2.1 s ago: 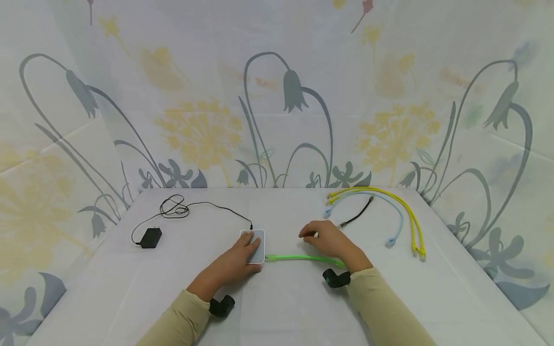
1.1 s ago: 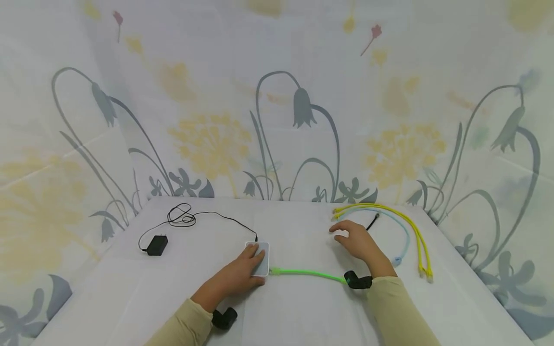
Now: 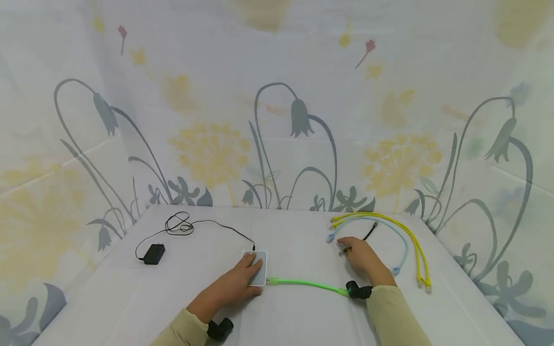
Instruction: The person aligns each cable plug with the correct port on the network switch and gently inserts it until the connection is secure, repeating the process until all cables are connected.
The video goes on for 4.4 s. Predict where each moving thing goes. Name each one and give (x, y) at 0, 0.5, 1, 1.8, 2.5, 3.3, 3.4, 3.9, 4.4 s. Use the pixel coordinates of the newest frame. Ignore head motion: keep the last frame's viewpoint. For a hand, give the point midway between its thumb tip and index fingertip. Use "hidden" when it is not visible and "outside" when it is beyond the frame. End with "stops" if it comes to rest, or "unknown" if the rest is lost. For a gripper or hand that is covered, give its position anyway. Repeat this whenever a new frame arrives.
short black network cable: (365, 238) (368, 240) (367, 247) (365, 252) (356, 259) (346, 266) (345, 266) (341, 271) (338, 272)
right hand: (344, 244) (342, 250) (333, 252) (325, 255) (313, 261) (297, 267) (296, 267) (290, 269) (289, 270)

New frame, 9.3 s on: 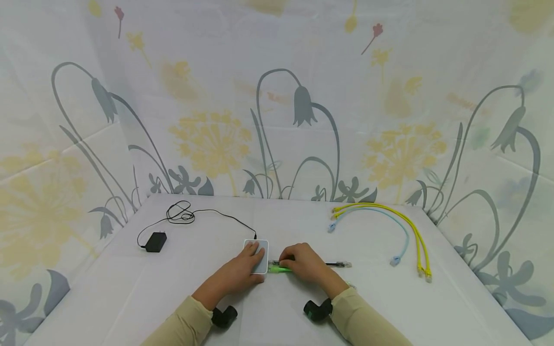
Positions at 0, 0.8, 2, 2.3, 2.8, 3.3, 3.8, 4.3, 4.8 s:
short black network cable: (329, 264) (327, 264) (281, 264) (285, 264) (309, 266) stops
right hand: (282, 262) (281, 262) (287, 263) (291, 263) (302, 259) (317, 251) (331, 247) (345, 244) (361, 244)

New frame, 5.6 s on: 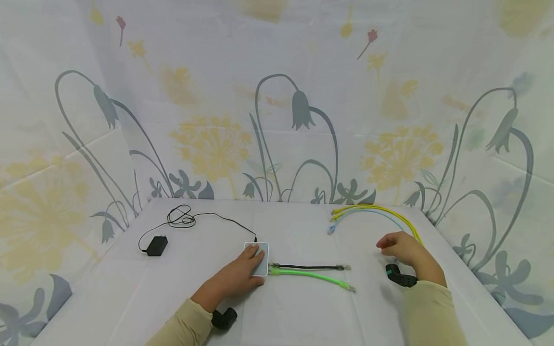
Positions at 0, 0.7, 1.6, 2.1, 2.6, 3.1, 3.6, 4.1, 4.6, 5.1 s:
light blue network cable: (385, 214) (385, 214) (386, 216) (382, 219) (380, 221) (378, 227) (373, 230) (365, 228) (358, 219) (353, 215)
right hand: (382, 248) (396, 253) (391, 256) (373, 254) (354, 249) (339, 248) (327, 251) (319, 255) (313, 256) (308, 258)

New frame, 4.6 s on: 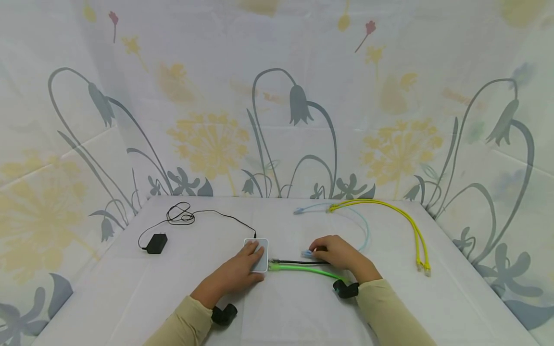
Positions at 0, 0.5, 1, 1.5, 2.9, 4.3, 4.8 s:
light blue network cable: (357, 214) (352, 210) (346, 212) (338, 215) (324, 217) stops
right hand: (313, 252) (307, 254) (301, 254) (294, 254) (281, 253) stops

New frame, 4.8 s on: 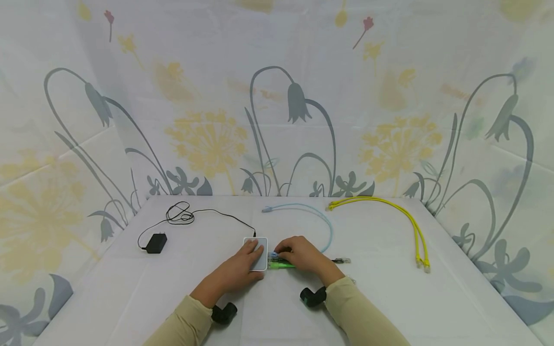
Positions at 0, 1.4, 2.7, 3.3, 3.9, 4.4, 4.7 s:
right hand: (278, 252) (277, 252) (277, 252) (277, 252) (283, 252) (288, 251) (295, 247)

